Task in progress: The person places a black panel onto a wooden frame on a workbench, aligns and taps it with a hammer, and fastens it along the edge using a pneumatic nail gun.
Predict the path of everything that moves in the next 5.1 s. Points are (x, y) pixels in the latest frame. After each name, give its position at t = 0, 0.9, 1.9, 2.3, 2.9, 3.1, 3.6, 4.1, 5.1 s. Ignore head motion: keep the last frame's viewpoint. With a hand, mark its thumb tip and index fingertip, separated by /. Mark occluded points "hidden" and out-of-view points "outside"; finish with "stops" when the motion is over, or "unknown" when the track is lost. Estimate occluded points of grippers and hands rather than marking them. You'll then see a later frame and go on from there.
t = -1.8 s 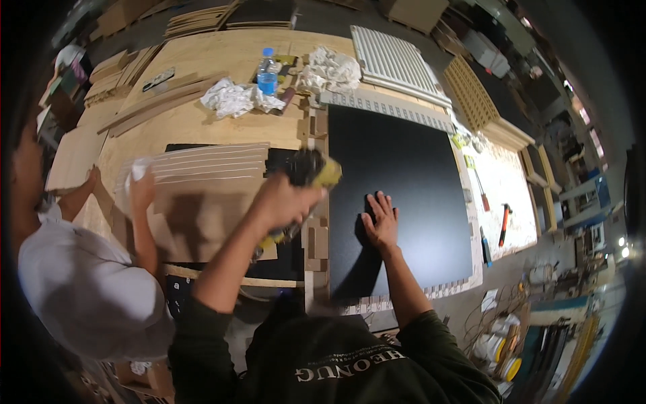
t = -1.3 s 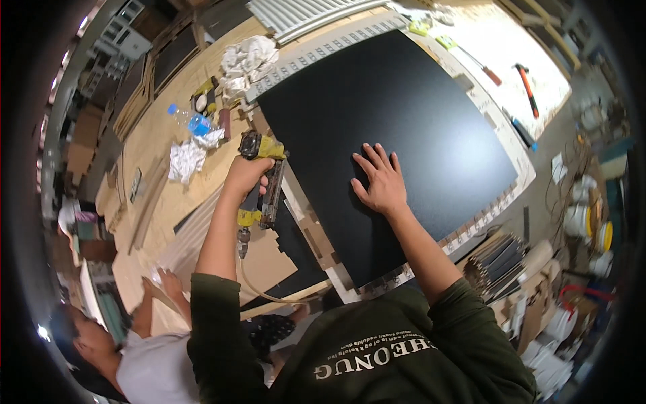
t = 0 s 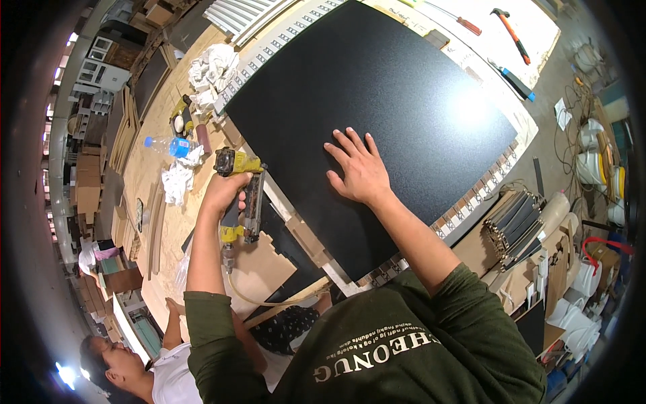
yellow pneumatic nail gun: (241, 186) (340, 329) (326, 302) (324, 301) (323, 299) (327, 302) (334, 294) (342, 290) (353, 280)
left hand: (249, 174)/(248, 179) (353, 329)/(345, 326) (338, 303)/(332, 300) (335, 303)/(328, 299) (334, 302)/(328, 300) (339, 303)/(331, 302) (345, 295)/(338, 295) (353, 293)/(346, 289) (364, 285)/(356, 283)
right hand: (334, 171)/(332, 143) (378, 238)/(358, 203) (384, 248)/(373, 219) (487, 123)/(494, 106) (499, 112)/(495, 106) stops

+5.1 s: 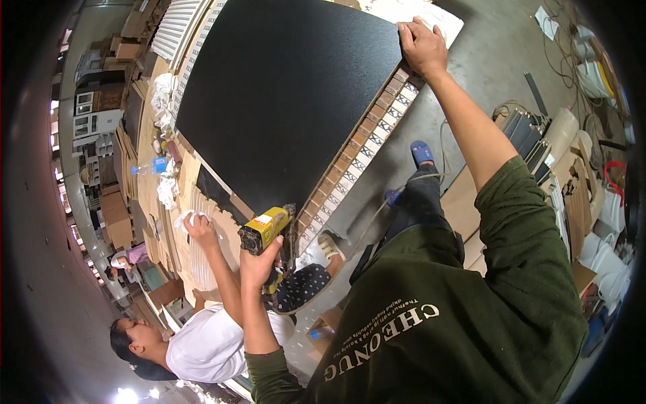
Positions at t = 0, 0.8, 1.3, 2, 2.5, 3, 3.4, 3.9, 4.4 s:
yellow pneumatic nail gun: (270, 236) (277, 226) (277, 224) (277, 214) (276, 214) (279, 200) (282, 195) (283, 182) (288, 169)
left hand: (279, 239)/(277, 239) (287, 229)/(282, 229) (287, 228)/(281, 227) (287, 219)/(283, 217) (287, 220)/(282, 217) (290, 207)/(285, 206) (294, 202)/(287, 200) (296, 192)/(288, 189) (302, 179)/(292, 174)

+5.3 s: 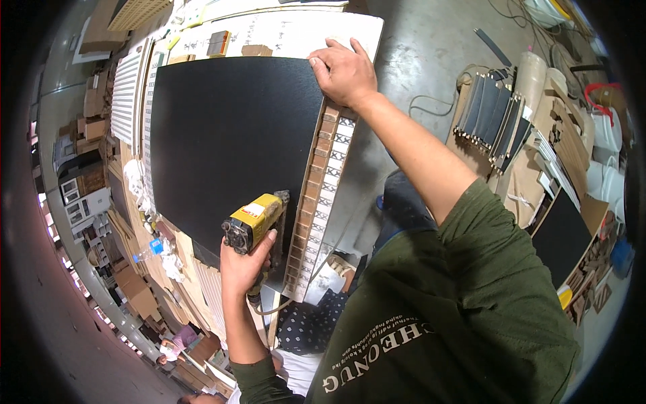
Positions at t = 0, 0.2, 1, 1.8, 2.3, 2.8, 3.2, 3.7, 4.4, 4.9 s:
yellow pneumatic nail gun: (258, 225) (257, 224) (264, 214) (262, 200) (264, 197) (297, 239) (286, 194) (283, 189) (284, 192) (287, 174)
left hand: (273, 234)/(265, 232) (273, 232)/(265, 230) (276, 220)/(268, 219) (279, 205)/(270, 205) (280, 203)/(269, 203) (311, 241)/(306, 235) (303, 189)/(300, 190) (299, 185)/(296, 190) (297, 189)/(294, 192) (305, 171)/(299, 177)

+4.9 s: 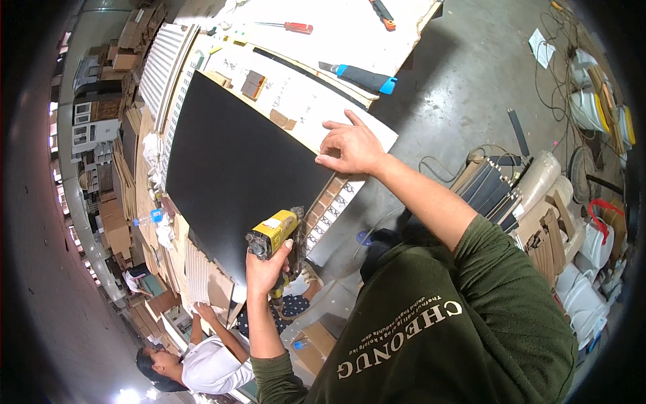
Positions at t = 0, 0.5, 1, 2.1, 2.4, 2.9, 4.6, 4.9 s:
yellow pneumatic nail gun: (279, 238) (276, 235) (277, 234) (287, 213) (287, 207) (294, 200) (240, 223) (244, 220)
left hand: (291, 242)/(286, 241) (289, 238)/(284, 236) (291, 238)/(285, 235) (301, 219)/(294, 218) (304, 214)/(297, 211) (310, 207)/(303, 203) (268, 253)/(225, 243) (266, 278)/(231, 280)
right hand: (323, 160)/(331, 155) (323, 160)/(331, 155) (321, 161)/(330, 156) (323, 157)/(328, 154) (327, 149)/(318, 143) (331, 151)/(319, 146) unknown

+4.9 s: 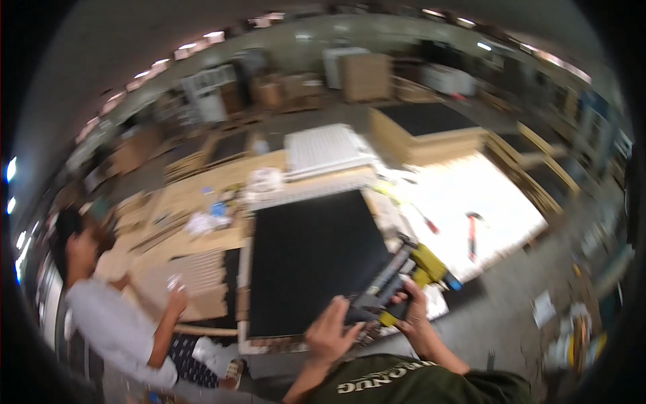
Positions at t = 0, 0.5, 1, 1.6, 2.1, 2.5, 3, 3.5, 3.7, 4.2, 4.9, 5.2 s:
yellow pneumatic nail gun: (402, 280) (444, 293) (476, 277) (475, 251) (470, 250) (470, 251) (473, 248) (471, 269) (460, 277) (427, 298) (414, 311) (413, 312)
strip of nails: hidden hidden hidden (391, 240) (393, 239) (398, 234) (434, 230) (469, 249) (457, 262) (423, 292) (404, 307) (403, 305)
left hand: (361, 321)/(346, 302) (347, 299)/(349, 291) (395, 245)/(392, 233) (393, 248)/(389, 235) (395, 245)/(392, 233) (400, 241)/(396, 229) (433, 235)/(434, 228) (468, 250)/(467, 248) (456, 264)/(454, 263) (422, 297)/(419, 298) (401, 315)/(398, 315) (399, 316)/(397, 315)
right hand: (409, 280)/(409, 286) (450, 298)/(444, 304) (484, 279)/(479, 284) (481, 251)/(479, 259) (477, 250)/(474, 257) (476, 251)/(473, 257) (477, 251)/(475, 255) (474, 274)/(470, 277) (463, 283)/(459, 287) (433, 302)/(430, 310) (419, 315)/(416, 320) (415, 318)/(414, 323)

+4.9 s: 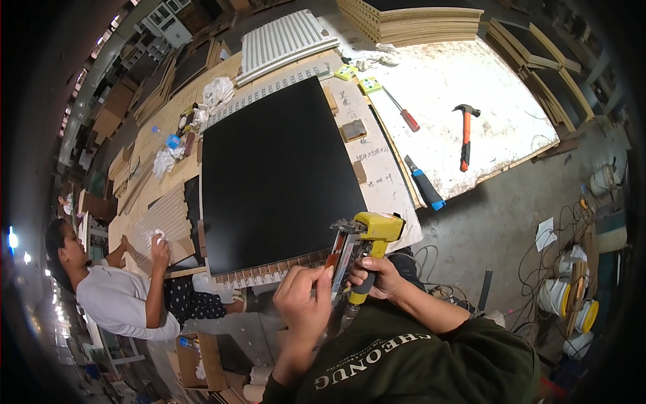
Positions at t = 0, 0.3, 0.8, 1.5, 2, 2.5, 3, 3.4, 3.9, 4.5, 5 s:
yellow pneumatic nail gun: (360, 252) (360, 254) (357, 254) (358, 256) (359, 258) (364, 260) (364, 258) (364, 260) (357, 254) (344, 249) (313, 270)
strip of nails: (332, 260) (333, 254) (328, 265) (320, 271) (326, 271) (336, 272) (330, 276) (333, 266) (334, 260) hidden hidden
left hand: (327, 271)/(323, 272) (326, 271)/(323, 269) (317, 294)/(313, 282) (313, 281)/(309, 281) (321, 284)/(314, 285) (328, 286)/(320, 289) (322, 287)/(316, 289) (327, 287)/(320, 288) (340, 299)/(306, 270) (270, 321)/(296, 286) (281, 326)/(277, 291)

